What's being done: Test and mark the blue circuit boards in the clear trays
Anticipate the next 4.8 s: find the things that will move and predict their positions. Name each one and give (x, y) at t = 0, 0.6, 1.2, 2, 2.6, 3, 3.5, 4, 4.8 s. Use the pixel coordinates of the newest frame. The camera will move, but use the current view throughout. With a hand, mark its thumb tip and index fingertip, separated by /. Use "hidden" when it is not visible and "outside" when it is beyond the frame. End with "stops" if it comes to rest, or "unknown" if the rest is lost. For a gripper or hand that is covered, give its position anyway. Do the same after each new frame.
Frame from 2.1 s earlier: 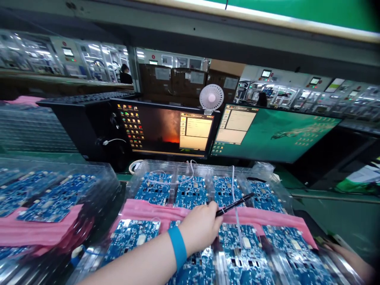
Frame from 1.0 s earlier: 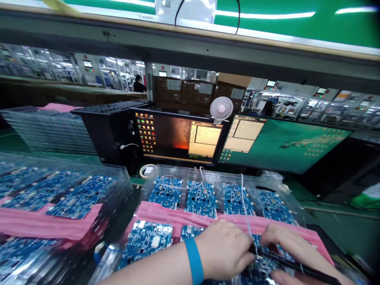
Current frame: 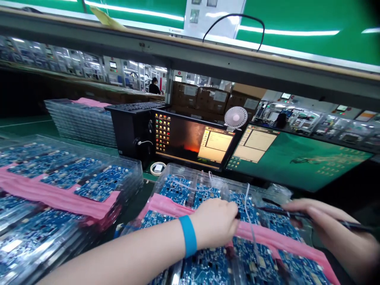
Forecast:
black marker pen: (315, 219) (194, 173) (198, 176) (228, 200) (223, 210) (221, 238) (205, 245) (207, 247) (210, 247)
black marker cap: (237, 215) hidden hidden (190, 204) (193, 212) (195, 227) (184, 221) (190, 223) (193, 224)
thin white cable: (195, 188) (195, 188) (195, 188) (195, 188) (195, 188) (195, 188) (195, 188) (195, 189) (191, 178)
left hand: (238, 224)/(231, 221) (183, 220)/(186, 218) (186, 220)/(187, 220) (193, 207)/(191, 208) (193, 217)/(190, 217) (196, 232)/(192, 230) (175, 203)/(178, 202) (173, 185)/(170, 187) (176, 184)/(170, 183)
right hand: (298, 203)/(282, 205) (190, 170)/(190, 177) (192, 175)/(192, 179) (226, 190)/(224, 198) (216, 198)/(215, 210) (208, 218)/(195, 212) (192, 240)/(183, 225) (196, 244)/(185, 232) (199, 244)/(188, 237)

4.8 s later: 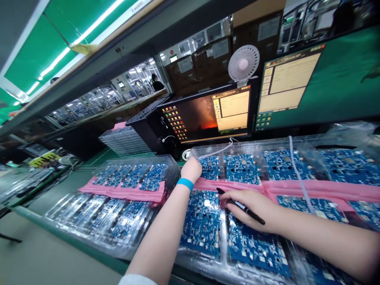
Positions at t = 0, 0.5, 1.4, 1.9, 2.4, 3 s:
black marker pen: (242, 207) (243, 208) (240, 214) stops
thin white cable: (216, 153) (210, 165) (211, 168) stops
left hand: (202, 163)/(197, 163) (189, 194)/(190, 198) (194, 201)/(192, 207) (196, 204)/(193, 209) (195, 201)/(193, 206) (197, 200)/(194, 205)
right hand: (231, 207)/(220, 203) (232, 209)/(222, 205) (232, 216)/(221, 210) stops

